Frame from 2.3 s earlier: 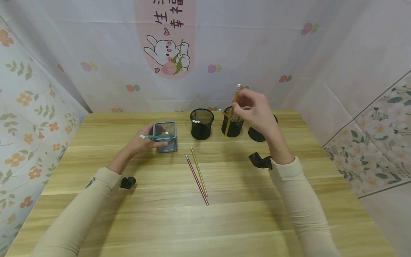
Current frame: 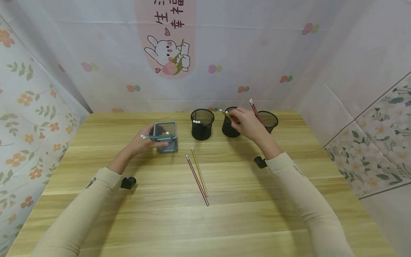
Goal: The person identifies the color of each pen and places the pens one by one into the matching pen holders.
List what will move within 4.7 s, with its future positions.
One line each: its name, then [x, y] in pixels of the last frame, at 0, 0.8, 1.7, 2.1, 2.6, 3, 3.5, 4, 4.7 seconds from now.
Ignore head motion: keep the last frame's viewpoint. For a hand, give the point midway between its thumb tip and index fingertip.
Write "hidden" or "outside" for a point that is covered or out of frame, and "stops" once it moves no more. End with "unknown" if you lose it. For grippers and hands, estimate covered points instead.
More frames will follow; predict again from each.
right hand: [232, 119] [232, 119] [215, 135] [207, 148] [204, 162] stops

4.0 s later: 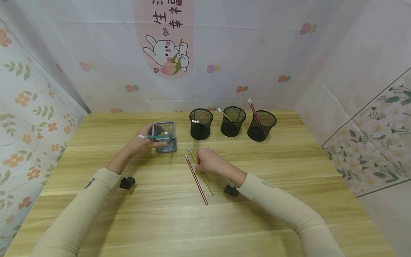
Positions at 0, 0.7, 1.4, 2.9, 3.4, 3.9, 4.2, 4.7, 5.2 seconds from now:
yellow pencil with white eraser: [202, 172] [204, 170] [209, 155] [234, 118] [237, 111] [238, 105] [235, 111] [232, 118] [231, 119]
right hand: [202, 167] [203, 165] [210, 156] [236, 118] [238, 111] [239, 104] [236, 109] [234, 116] [234, 119]

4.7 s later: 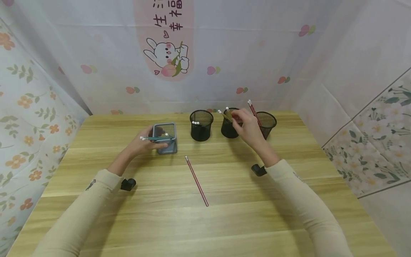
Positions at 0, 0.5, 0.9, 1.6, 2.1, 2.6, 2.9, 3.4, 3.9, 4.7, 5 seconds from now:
red striped pencil with white eraser: [197, 181] [197, 181] [197, 181] [197, 181] [197, 181] [197, 181] [196, 181] [196, 180] [197, 179] [208, 153] [214, 144]
right hand: [234, 117] [234, 120] [231, 123] [210, 146] [198, 170] [196, 178] [195, 180] [198, 180] [199, 179] [209, 154] [216, 145]

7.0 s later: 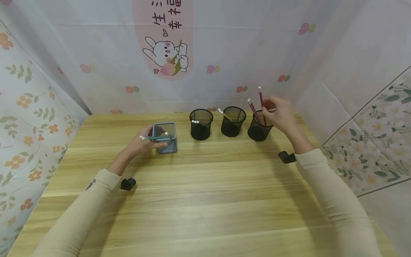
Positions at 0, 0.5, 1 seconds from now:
red striped pencil with white eraser: [263, 106] [260, 114] [259, 116]
right hand: [265, 106] [263, 116] [263, 118]

